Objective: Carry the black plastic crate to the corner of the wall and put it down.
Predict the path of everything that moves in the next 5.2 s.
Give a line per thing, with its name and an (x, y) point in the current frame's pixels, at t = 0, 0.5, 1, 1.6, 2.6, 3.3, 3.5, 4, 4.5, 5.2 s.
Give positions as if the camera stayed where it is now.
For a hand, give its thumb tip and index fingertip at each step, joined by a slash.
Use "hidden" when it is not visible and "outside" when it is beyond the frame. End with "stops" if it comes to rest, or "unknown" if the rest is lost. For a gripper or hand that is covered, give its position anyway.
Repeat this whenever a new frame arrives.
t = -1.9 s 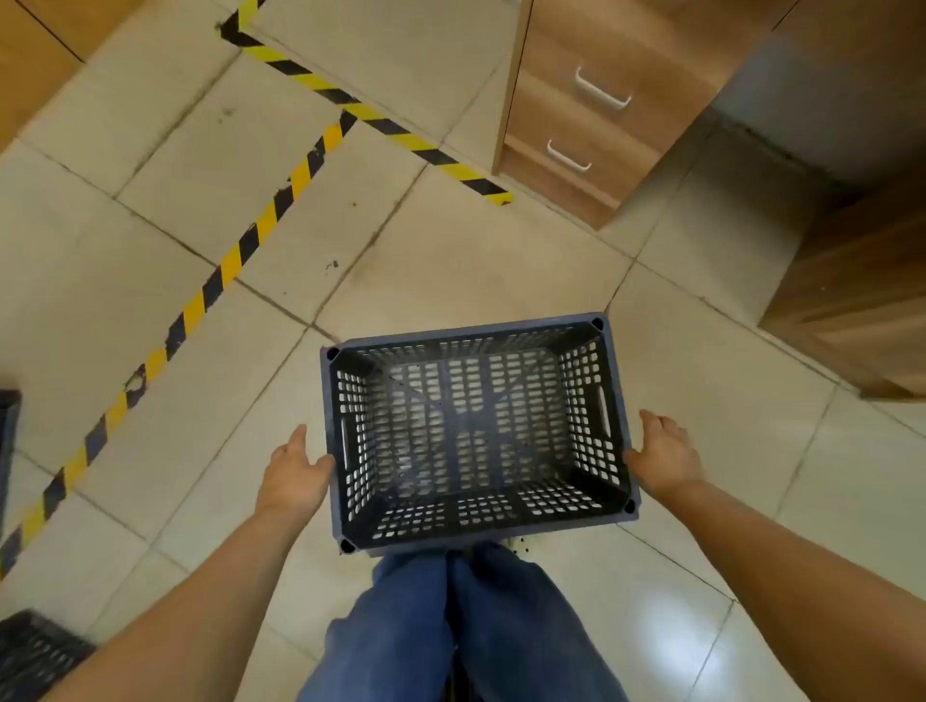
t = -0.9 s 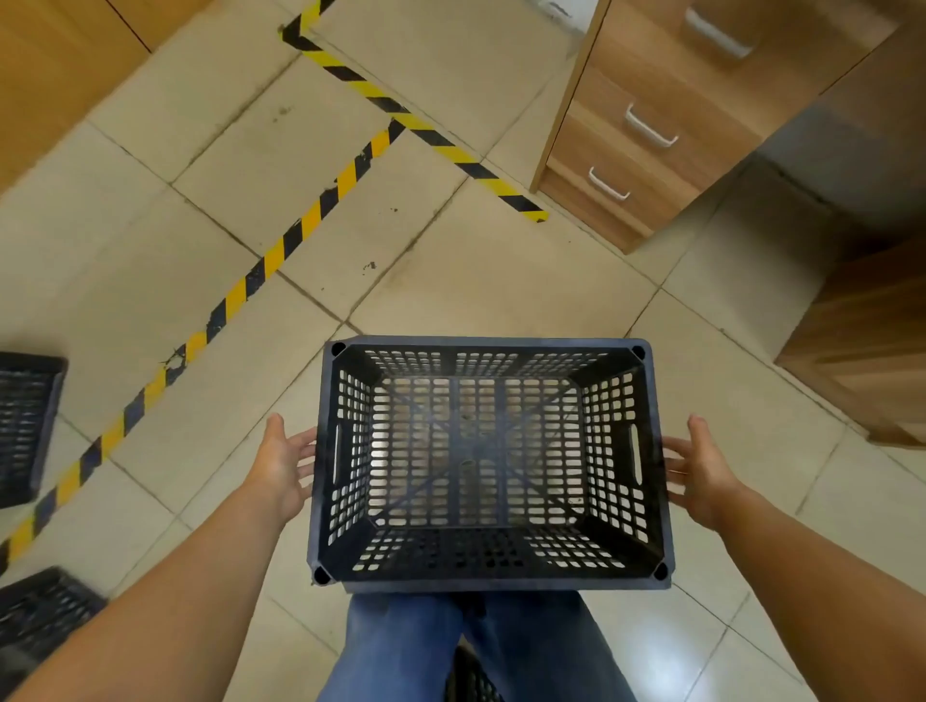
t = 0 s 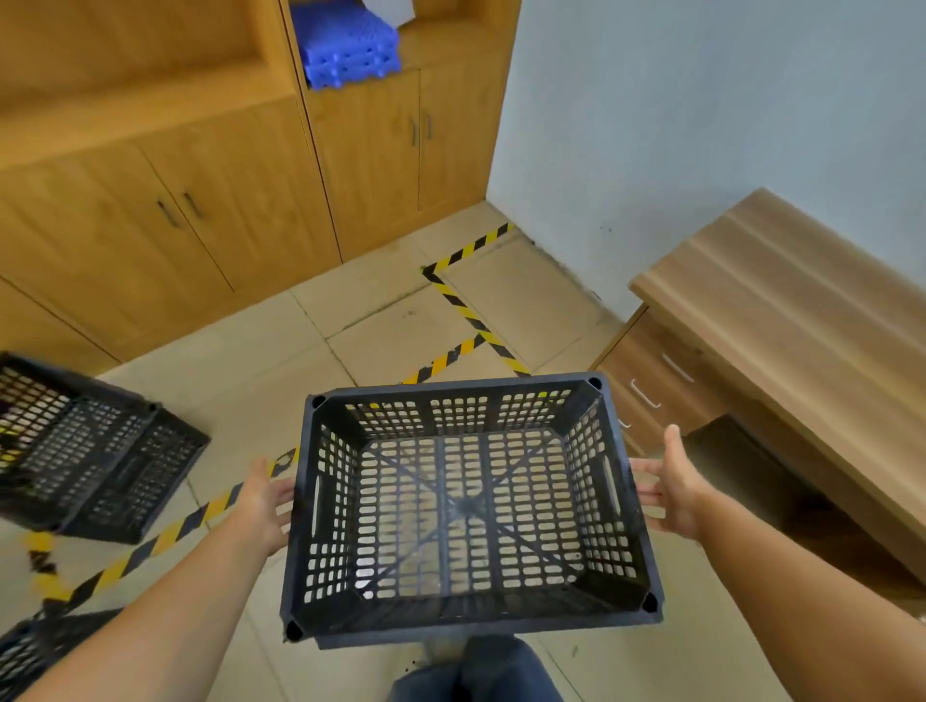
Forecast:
black plastic crate: (469, 507) (483, 377) (485, 277) (454, 179) (535, 150) (527, 208) (525, 221) (529, 231) (532, 229) (538, 225)
left hand: (266, 458)/(305, 482) (287, 317)/(334, 357) (317, 220)/(357, 258) (338, 110)/(360, 148) (473, 86)/(479, 112) (495, 152)/(495, 176) (495, 168)/(494, 190) (501, 181)/(500, 200) (503, 181)/(504, 199) (512, 176)/(510, 188)
right hand: (668, 426)/(617, 473) (650, 305)/(605, 353) (634, 214)/(593, 254) (595, 154)/(558, 179) (612, 175)/(609, 173) (582, 235)/(577, 239) (575, 247)/(571, 249) (575, 256)/(572, 255) (578, 254)/(574, 253) (578, 255)/(573, 262)

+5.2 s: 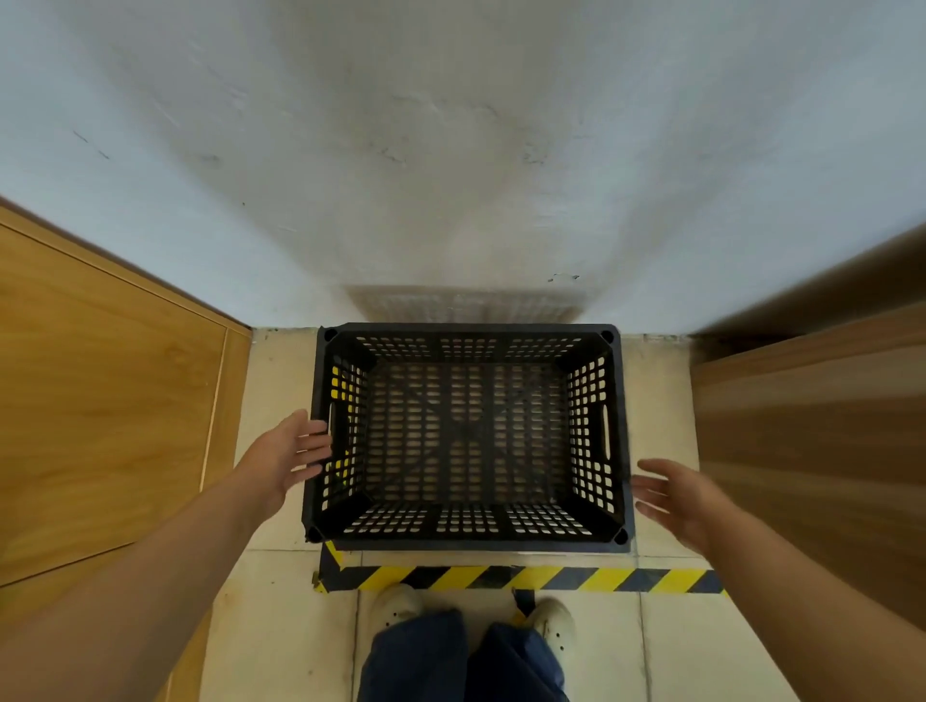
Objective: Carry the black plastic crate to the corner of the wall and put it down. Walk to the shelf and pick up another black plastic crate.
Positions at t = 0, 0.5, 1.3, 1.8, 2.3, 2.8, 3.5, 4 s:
left hand: (304, 415)/(329, 428) (383, 463)/(410, 483) unknown
right hand: (647, 466)/(633, 467) (878, 615)/(831, 600) unknown

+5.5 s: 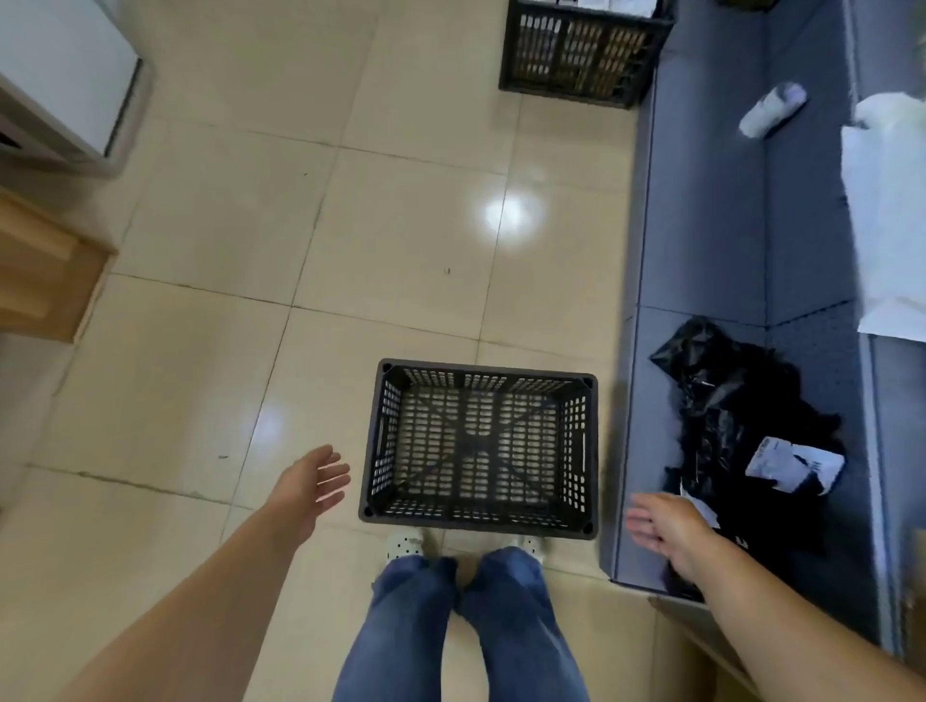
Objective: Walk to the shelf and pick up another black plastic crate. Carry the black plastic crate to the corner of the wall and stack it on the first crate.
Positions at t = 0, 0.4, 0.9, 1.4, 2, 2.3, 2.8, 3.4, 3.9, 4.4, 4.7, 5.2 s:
black plastic crate: (480, 449) (480, 449) (480, 449) (461, 457) (359, 479) (283, 499) (163, 569) (121, 694) outside outside outside outside
left hand: (332, 451)/(344, 460) (361, 421)/(371, 427) (357, 408)/(377, 416) (308, 413)/(340, 428) (51, 518)/(121, 520) outside outside outside outside outside unknown
right hand: (633, 497)/(627, 502) (595, 451)/(593, 455) (592, 428)/(579, 438) (592, 414)/(575, 434) (500, 355)/(485, 398) (377, 323)/(378, 372) (129, 325)/(159, 376) outside outside outside outside outside

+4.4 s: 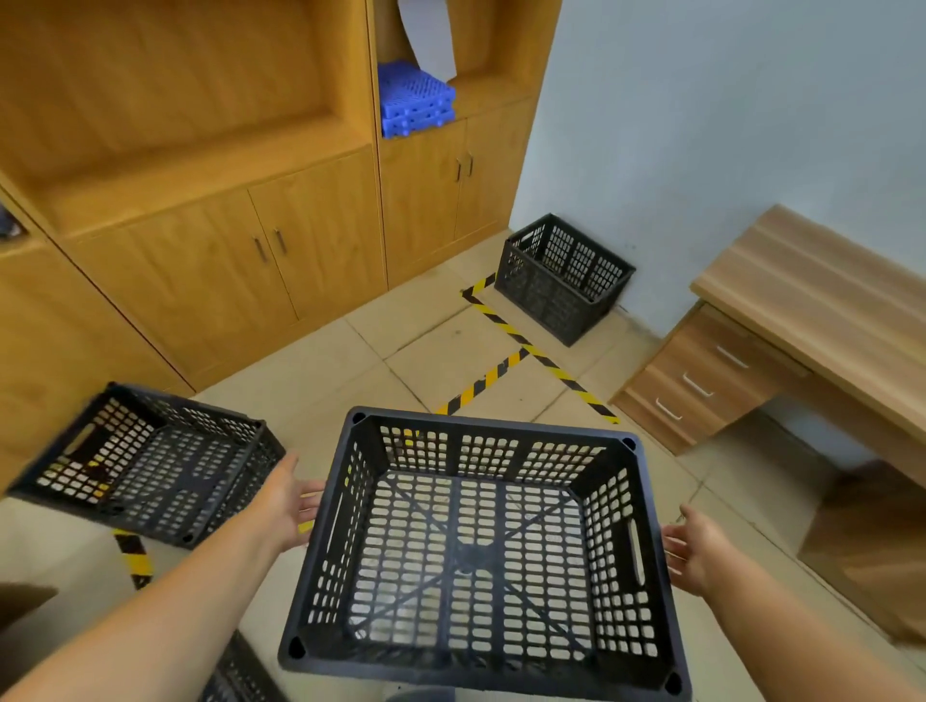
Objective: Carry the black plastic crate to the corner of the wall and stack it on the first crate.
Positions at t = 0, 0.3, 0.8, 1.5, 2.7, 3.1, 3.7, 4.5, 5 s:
black plastic crate: (485, 550) (476, 470) (503, 355) (510, 246) (574, 179) (580, 174) (584, 187) (586, 208) (583, 220)
left hand: (296, 450)/(336, 487) (304, 384)/(338, 419) (362, 279)/(388, 312) (410, 172)/(428, 201) (516, 107)/(524, 132) (534, 108)/(539, 128) (549, 124)/(553, 142) (555, 145)/(556, 158) (535, 172)/(539, 172)
right hand: (676, 505)/(652, 530) (642, 423)/(622, 446) (638, 314)/(621, 334) (622, 225)/(607, 243) (669, 173)/(650, 192) (669, 168)/(651, 186) (667, 183)/(652, 202) (660, 208)/(651, 223) (632, 224)/(638, 231)

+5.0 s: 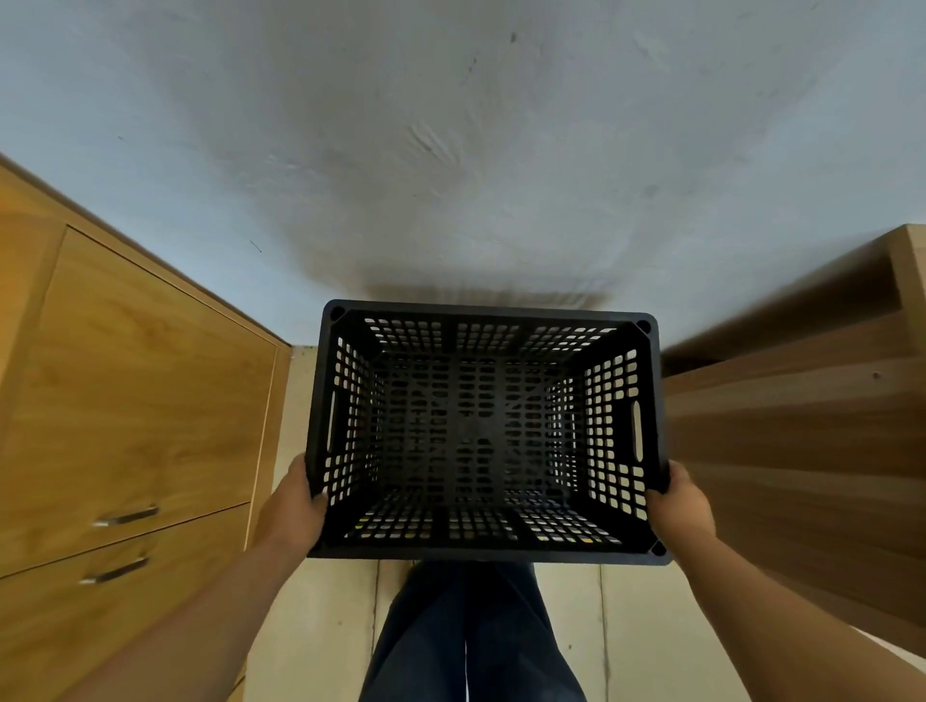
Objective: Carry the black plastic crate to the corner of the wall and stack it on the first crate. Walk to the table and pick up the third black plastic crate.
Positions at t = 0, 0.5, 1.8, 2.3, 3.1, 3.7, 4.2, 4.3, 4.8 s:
left hand: (318, 494)/(320, 462) (311, 503)/(312, 473) (385, 361)/(367, 306) (402, 351)/(374, 285) (523, 362)/(527, 291) (577, 417)/(594, 371) (831, 691)/(891, 627) outside outside
right hand: (654, 489)/(658, 464) (657, 497)/(657, 469) (602, 392)/(647, 351) (582, 361)/(612, 312) (616, 411)/(636, 366) (708, 524)/(726, 482) outside outside outside

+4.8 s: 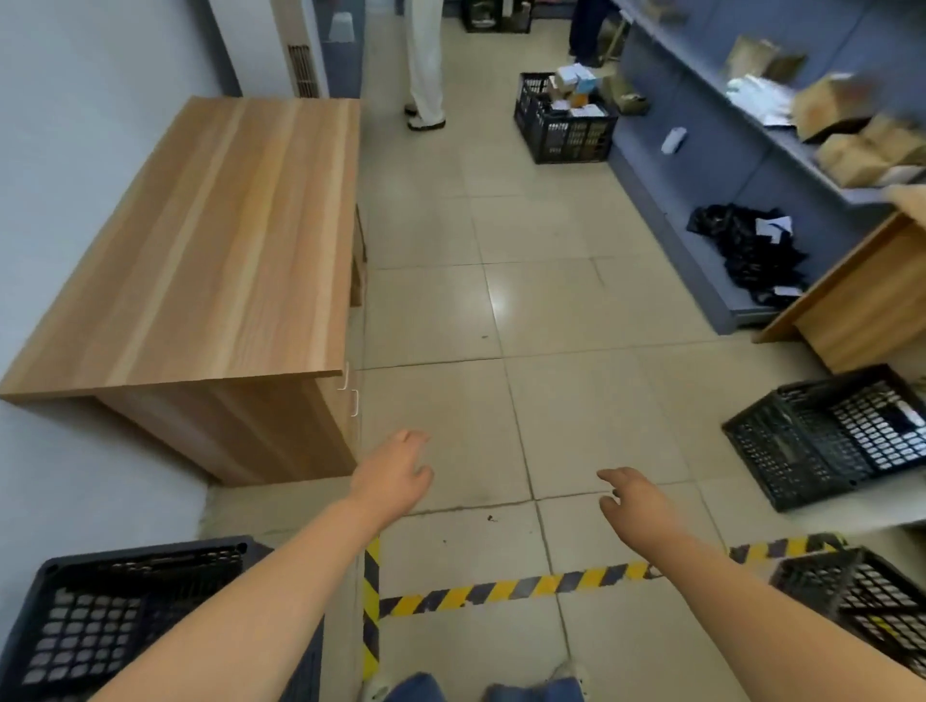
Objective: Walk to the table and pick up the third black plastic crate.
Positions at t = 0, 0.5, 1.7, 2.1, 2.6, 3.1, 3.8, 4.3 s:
black plastic crate: (861, 601) (861, 601) (861, 601) (861, 601) (861, 601) (861, 601) (861, 601) outside
left hand: (427, 462)/(428, 429) (686, 454)/(674, 419) outside outside outside outside (868, 566)/(854, 583) (862, 561)/(853, 579)
right hand: (604, 495)/(597, 469) (875, 526)/(856, 501) outside outside outside outside outside outside

